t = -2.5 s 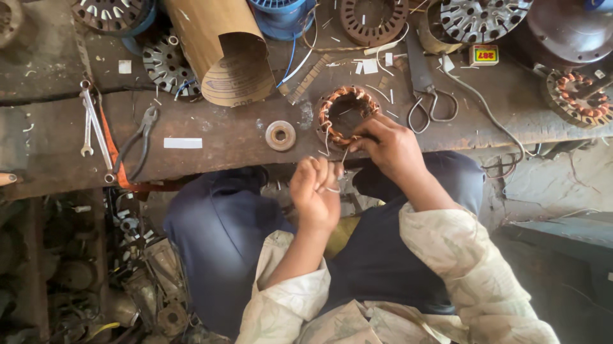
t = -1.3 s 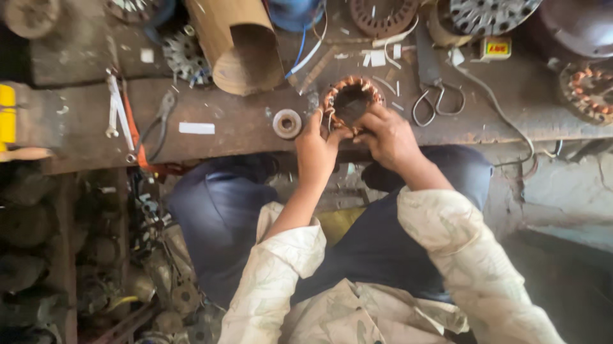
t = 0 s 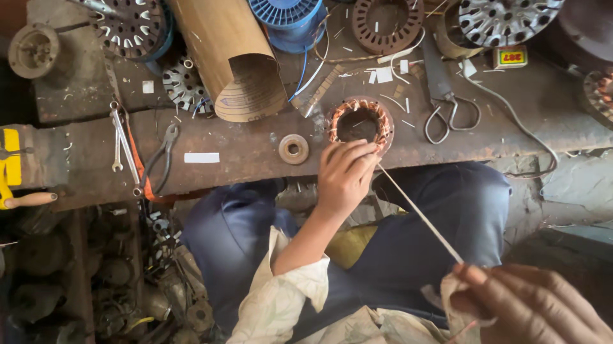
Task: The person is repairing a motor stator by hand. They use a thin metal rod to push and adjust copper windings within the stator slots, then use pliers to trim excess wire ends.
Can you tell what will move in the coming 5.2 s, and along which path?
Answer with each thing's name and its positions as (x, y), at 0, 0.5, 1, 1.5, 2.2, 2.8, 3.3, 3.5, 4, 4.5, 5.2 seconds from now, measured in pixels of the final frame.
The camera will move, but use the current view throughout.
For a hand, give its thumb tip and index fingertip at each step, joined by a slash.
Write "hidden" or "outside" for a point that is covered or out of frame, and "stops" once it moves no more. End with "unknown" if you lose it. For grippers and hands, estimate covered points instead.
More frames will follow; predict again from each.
copper-wound motor stator: (361, 127) (361, 127) (375, 147) (377, 163) (376, 159) (377, 157) (374, 123) (372, 122) (372, 131) (368, 126) (366, 128)
white lacing string: (420, 214) (402, 216) (397, 222) (386, 199) hidden hidden (378, 161) (381, 159) (378, 165) (333, 210) (353, 168)
left hand: (378, 156)/(375, 154) (369, 155)/(360, 150) (372, 185)/(372, 182) (372, 200)/(365, 201) (372, 200)/(367, 198) (374, 197)/(366, 198) (373, 156)/(369, 150) (371, 153)/(368, 146) (373, 157)/(368, 149) (373, 150)/(364, 145) (357, 173)/(336, 164)
right hand: (467, 295)/(480, 264) (406, 245)/(402, 225) (403, 217)/(397, 199) (394, 199)/(386, 180) (383, 189)/(378, 180) (381, 189)/(379, 180) (385, 183)/(392, 173) (358, 189)/(374, 187) (366, 195)/(377, 202) (355, 267)/(350, 260) (373, 160)/(370, 147)

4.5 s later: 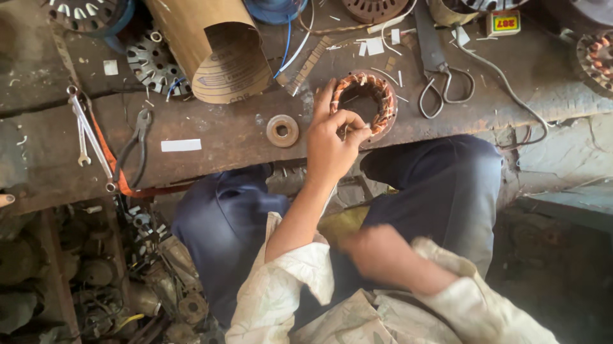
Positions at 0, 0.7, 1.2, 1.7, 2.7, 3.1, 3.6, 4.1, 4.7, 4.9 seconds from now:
white lacing string: (330, 196) (351, 151) (360, 162) (358, 158) (340, 131) (338, 126) (354, 174) (391, 192) (382, 175) (367, 178)
left hand: (369, 132)/(360, 126) (355, 156)/(333, 148) (356, 188)/(362, 190) (342, 187)/(355, 190) (361, 141)/(325, 112) (357, 135)/(327, 114) (359, 199)/(360, 189) (357, 161)/(360, 138) (362, 141)/(357, 134) (359, 148)/(354, 138)
right hand: (356, 252)/(350, 245) (370, 141)/(367, 128) (367, 143)/(368, 127) (364, 137)/(367, 120) (368, 146)/(369, 126) (367, 148)/(370, 132) (384, 169)/(386, 148) (408, 269)/(409, 247) (415, 247)/(418, 241) (400, 260)/(385, 249)

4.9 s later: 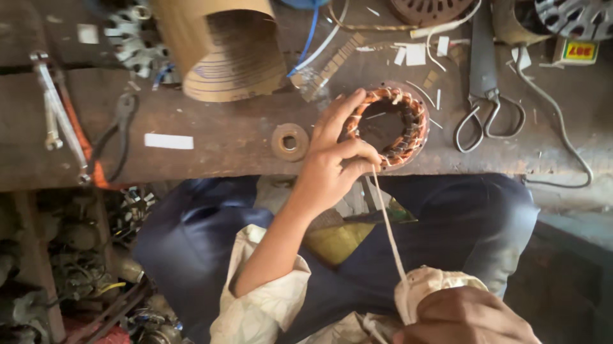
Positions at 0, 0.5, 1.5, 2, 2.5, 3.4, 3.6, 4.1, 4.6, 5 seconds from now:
copper-wound motor stator: (387, 127) (389, 133) (389, 167) (390, 165) (382, 136) (383, 119) (381, 122) (383, 115) (382, 109) (383, 115)
white lacing string: (388, 225) (395, 239) (408, 197) (409, 190) (383, 190) (391, 159) (392, 161) (398, 150) (390, 151) (372, 174)
left hand: (378, 168)/(374, 158) (376, 173)/(376, 164) (370, 205)/(367, 202) (371, 203)/(363, 206) (369, 182)/(374, 177) (382, 153)/(377, 144) (381, 153)/(376, 144) (385, 150)/(377, 142) (389, 147)/(378, 138) (384, 147)/(376, 141)
right hand: (417, 340)/(401, 322) (502, 329)/(493, 332) (411, 214)/(400, 191) (404, 204)/(393, 186) (398, 172)/(389, 157) (372, 201)/(376, 206) (390, 191)/(390, 203) (403, 174)/(392, 175) (367, 225)/(370, 229) (364, 261)/(393, 262)

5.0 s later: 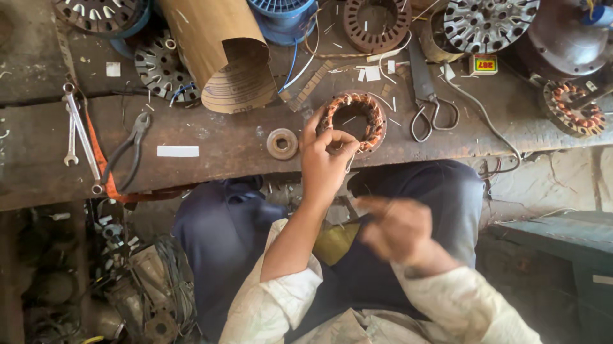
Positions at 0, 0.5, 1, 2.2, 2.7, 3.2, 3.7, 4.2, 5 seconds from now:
white lacing string: (350, 162) (347, 154) (343, 158) (341, 176) (342, 165) (337, 154) (337, 144) (328, 146) (348, 176)
left hand: (357, 144)/(350, 140) (347, 145)/(332, 135) (348, 171)/(343, 169) (332, 199)/(335, 205) (337, 154)/(322, 125) (344, 144)/(338, 132) (346, 137)/(340, 125) (341, 139)/(338, 129) (349, 203)/(355, 198)
right hand: (353, 230)/(376, 226) (358, 147)/(362, 136) (355, 148)/(361, 137) (349, 151)/(352, 139) (354, 157)/(359, 138) (353, 154)/(355, 137) (354, 151)/(359, 137) (352, 153)/(356, 143) (357, 149)/(362, 140)

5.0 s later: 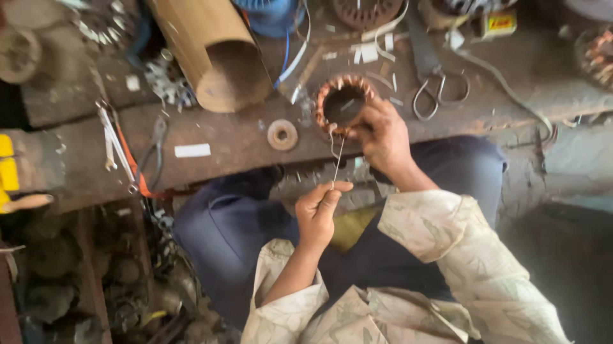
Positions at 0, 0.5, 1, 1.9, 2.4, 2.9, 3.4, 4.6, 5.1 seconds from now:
white lacing string: (338, 161) (355, 156) (356, 159) (360, 158) (351, 146) (347, 140) (344, 138) (350, 129) (332, 131)
left hand: (339, 188)/(347, 183) (326, 214)/(319, 212) (333, 142)/(316, 137) (348, 163)/(348, 153) (339, 158)/(338, 155) (344, 154)/(333, 154) (342, 153)/(332, 153) (342, 154)/(342, 151) (332, 154)/(316, 144)
right hand: (350, 133)/(354, 123) (341, 204)/(334, 191) (348, 211)/(358, 202) (376, 129)/(376, 121) (359, 157)/(361, 151) (375, 111)/(373, 105) (367, 114)/(362, 107) (354, 149)/(352, 140) (344, 133)/(337, 127)

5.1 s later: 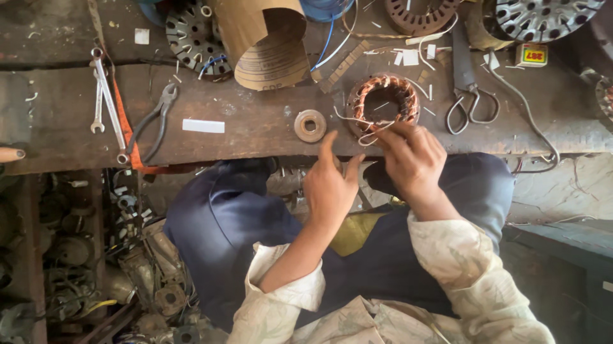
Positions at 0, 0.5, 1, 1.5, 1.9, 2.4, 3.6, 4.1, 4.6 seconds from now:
white lacing string: (372, 136) (363, 140) (353, 147) (356, 149) (348, 137) (342, 138) (347, 139) stops
left hand: (359, 159)/(344, 146) (365, 157)/(357, 160) (332, 192)/(329, 199) (354, 169)/(349, 156) (326, 152)/(337, 162) (344, 142)/(338, 128) (351, 138)/(347, 135) (350, 142)/(346, 140) (353, 147)/(348, 143)
right hand: (381, 140)/(380, 132) (373, 135)/(379, 129) (368, 132)/(380, 127) (367, 132)/(379, 125) (371, 128)/(381, 127) (410, 120)/(423, 101) (533, 292)/(563, 295) (540, 298)/(560, 300) (561, 281)/(575, 281)

